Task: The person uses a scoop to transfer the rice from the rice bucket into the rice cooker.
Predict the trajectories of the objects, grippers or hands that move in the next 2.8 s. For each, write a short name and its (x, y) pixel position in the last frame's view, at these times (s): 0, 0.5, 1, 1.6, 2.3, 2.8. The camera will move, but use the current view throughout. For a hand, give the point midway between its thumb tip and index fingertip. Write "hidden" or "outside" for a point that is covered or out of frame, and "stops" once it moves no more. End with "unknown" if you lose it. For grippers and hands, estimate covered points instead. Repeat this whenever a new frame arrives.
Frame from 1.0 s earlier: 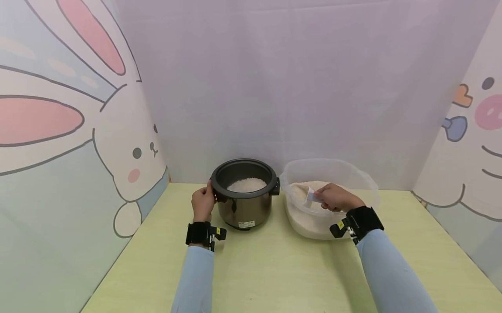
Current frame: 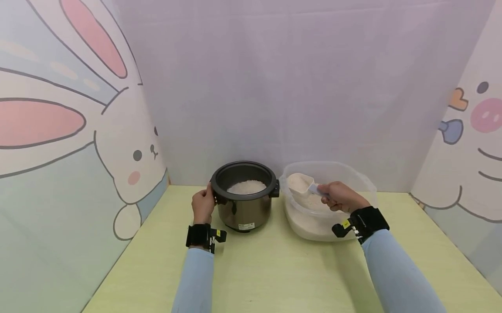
white rice scoop with blue handle: (303, 185) (310, 175) (310, 165) (287, 152) (275, 143) (274, 140)
right hand: (320, 189) (325, 182) (325, 174) (302, 162) (288, 153) (287, 154)

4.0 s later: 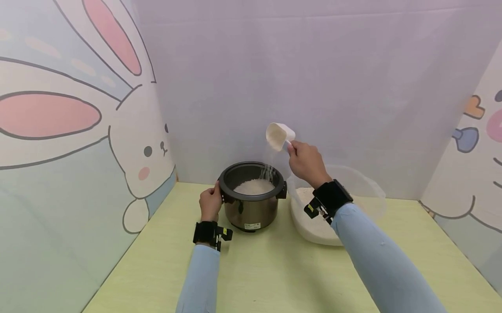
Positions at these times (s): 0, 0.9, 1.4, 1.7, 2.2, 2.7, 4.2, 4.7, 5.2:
white rice scoop with blue handle: (280, 136) (277, 139) (276, 140) (275, 141) (275, 145) (273, 151) (318, 160) (329, 172) (342, 184)
right hand: (293, 152) (288, 151) (287, 153) (286, 154) (286, 158) (286, 162) (327, 173) (339, 185) (351, 198)

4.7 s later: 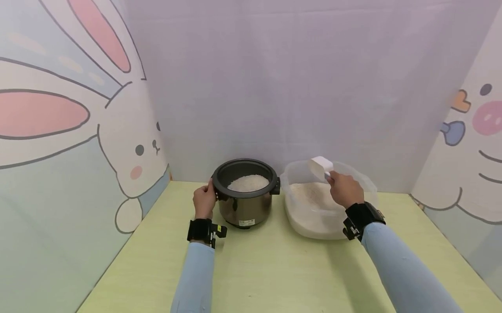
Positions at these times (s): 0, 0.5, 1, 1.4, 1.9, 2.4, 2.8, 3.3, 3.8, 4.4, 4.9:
white rice scoop with blue handle: (322, 168) (334, 179) (330, 185) (327, 189) (321, 194) (313, 199) (309, 200) (308, 201) (308, 201) (306, 196) (304, 189)
right hand: (331, 180) (343, 193) (341, 199) (337, 203) (333, 203) (326, 205) (322, 206) (318, 203) (319, 202) (320, 197) (323, 192)

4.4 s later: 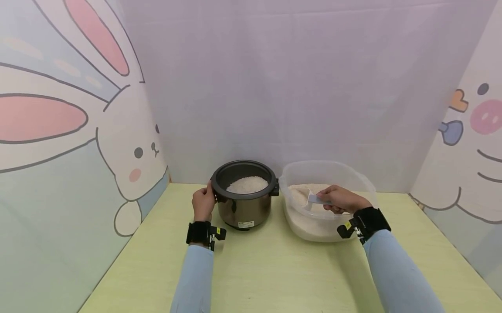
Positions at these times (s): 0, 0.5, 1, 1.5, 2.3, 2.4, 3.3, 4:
white rice scoop with blue handle: (305, 197) (303, 190) (308, 176) (307, 160) (277, 145) (273, 144) (267, 141) (256, 141)
right hand: (319, 198) (322, 193) (327, 180) (325, 166) (291, 154) (288, 155) (277, 153) (267, 154)

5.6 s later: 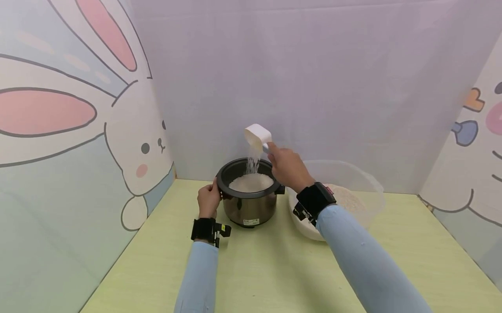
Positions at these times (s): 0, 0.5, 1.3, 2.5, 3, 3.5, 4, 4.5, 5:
white rice scoop with blue handle: (259, 137) (257, 149) (272, 158) (324, 179) (319, 194) (315, 194) (310, 199) stops
right hand: (271, 150) (272, 162) (286, 170) (333, 190) (329, 200) (327, 203) (322, 205) (317, 207) (320, 202)

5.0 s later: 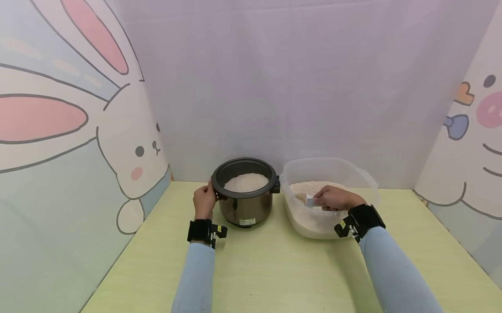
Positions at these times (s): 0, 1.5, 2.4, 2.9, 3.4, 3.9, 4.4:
white rice scoop with blue handle: (305, 199) (304, 188) (307, 169) (303, 156) (288, 147) (275, 147) (274, 144)
right hand: (315, 200) (321, 190) (326, 175) (321, 163) (304, 155) (290, 157) (285, 155)

